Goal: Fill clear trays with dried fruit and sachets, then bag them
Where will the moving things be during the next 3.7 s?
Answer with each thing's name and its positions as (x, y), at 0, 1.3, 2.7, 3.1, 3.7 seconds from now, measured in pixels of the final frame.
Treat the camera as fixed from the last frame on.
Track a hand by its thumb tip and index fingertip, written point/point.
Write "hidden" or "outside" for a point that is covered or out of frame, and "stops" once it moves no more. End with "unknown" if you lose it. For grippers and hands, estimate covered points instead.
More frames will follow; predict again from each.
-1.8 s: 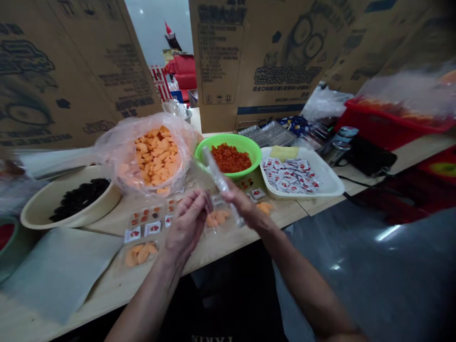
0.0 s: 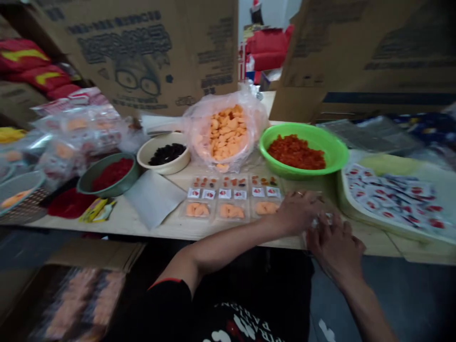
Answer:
clear tray of dried fruit and sachets: (201, 198) (201, 198) (201, 198) (203, 207) (239, 207)
clear plastic bag: hidden (150, 197) (141, 195) (185, 201) (176, 185)
left hand: (313, 209)/(318, 205) (171, 206)/(168, 204) (131, 211)/(131, 199) (184, 212)/(188, 206) (166, 191)/(177, 185)
right hand: (313, 226)/(322, 212) (245, 202)/(248, 191) (202, 203)/(207, 189) (208, 195)/(211, 192) (239, 194)/(240, 185)

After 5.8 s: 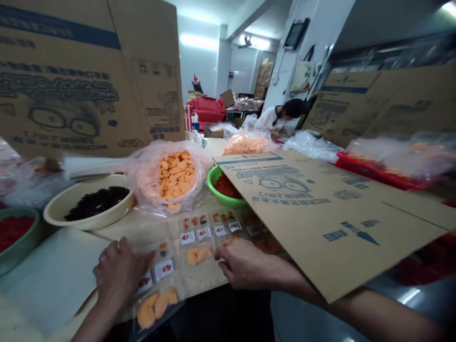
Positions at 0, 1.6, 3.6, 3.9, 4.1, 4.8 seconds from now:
clear tray of dried fruit and sachets: (157, 283) (155, 278) (155, 278) (155, 278) (156, 276) (155, 265)
large printed cardboard sheet: (328, 209) (305, 76) (227, 138) stops
clear plastic bag: (153, 249) hidden (152, 253) (152, 253) (151, 256) (149, 241)
left hand: (151, 246)/(132, 238) (230, 81)/(224, 81) (205, 107)/(202, 107) (134, 234)/(132, 234) (163, 332)/(155, 280) (151, 311)/(146, 308)

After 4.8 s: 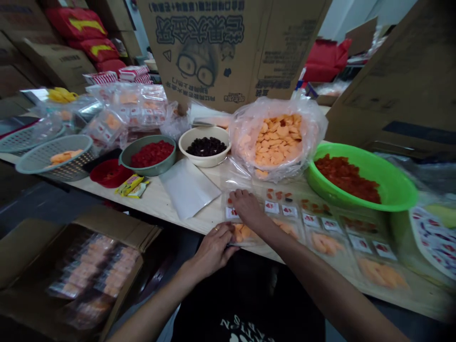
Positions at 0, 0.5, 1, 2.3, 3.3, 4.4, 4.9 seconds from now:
clear tray of dried fruit and sachets: (241, 217) (242, 217) (239, 213) (242, 197) stops
clear tray of dried fruit and sachets: (282, 214) (282, 214) (282, 214) (282, 214) (282, 214) (273, 212) (292, 220)
clear plastic bag: hidden hidden hidden (191, 185) (186, 185) (220, 195) (205, 193)
left hand: (238, 249)/(235, 245) (238, 248)/(234, 232) (237, 241)/(229, 209) (206, 208)/(203, 201) (200, 202)/(196, 200) (224, 220)/(240, 210) (197, 202)/(211, 187)
right hand: (238, 206)/(234, 199) (240, 214)/(233, 195) (246, 211)/(240, 195) (268, 233)/(258, 225) (204, 204)/(200, 197) (277, 205)/(282, 201) (294, 209)/(297, 202)

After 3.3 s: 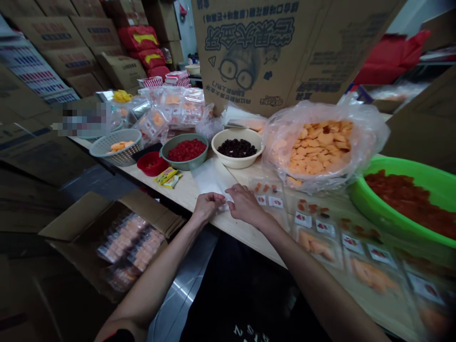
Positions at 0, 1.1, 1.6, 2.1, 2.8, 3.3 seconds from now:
clear tray of dried fruit and sachets: (316, 230) (304, 225) (332, 238) (285, 265) (272, 229) (265, 209)
clear plastic bag: (215, 182) (248, 197) (234, 193) (262, 218) (271, 213) (266, 197)
left hand: (227, 201)/(223, 199) (249, 223)/(268, 216) (226, 200)/(241, 188) (240, 219)/(262, 210) (265, 260)/(272, 244) (263, 243)/(262, 227)
right hand: (231, 203)/(227, 196) (310, 218)/(315, 215) (334, 226)/(339, 219) (287, 244)/(276, 232) (282, 219)/(284, 209) (264, 232)/(257, 225)

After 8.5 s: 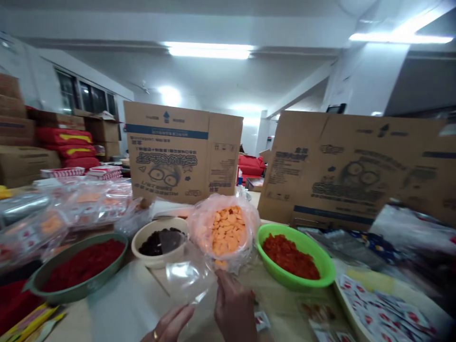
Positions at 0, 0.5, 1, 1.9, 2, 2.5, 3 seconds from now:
clear tray of dried fruit and sachets: (259, 321) hidden hidden outside outside outside outside
clear plastic bag: (189, 278) (230, 295) (211, 311) (220, 317) (222, 319) (236, 341) (220, 320)
right hand: (221, 296)/(211, 283) (257, 318)/(253, 313) unknown

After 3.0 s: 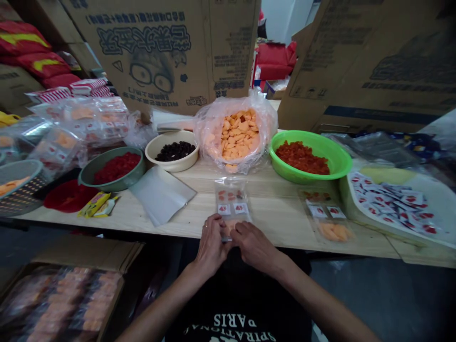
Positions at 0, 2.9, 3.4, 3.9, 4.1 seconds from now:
clear tray of dried fruit and sachets: (232, 211) (266, 202) stops
clear tray of dried fruit and sachets: (328, 217) (191, 251) (181, 259) (179, 265) (179, 268)
clear plastic bag: (232, 199) (266, 198) stops
clear plastic bag: hidden (157, 194) (162, 196) (155, 200) (188, 200)
left hand: (233, 241)/(228, 227) (151, 214)/(158, 212) (156, 212)/(161, 210) (173, 207)/(177, 208) (176, 210)/(178, 206)
right hand: (241, 240)/(230, 236) (222, 232)/(217, 225) (213, 237)/(211, 231) unknown

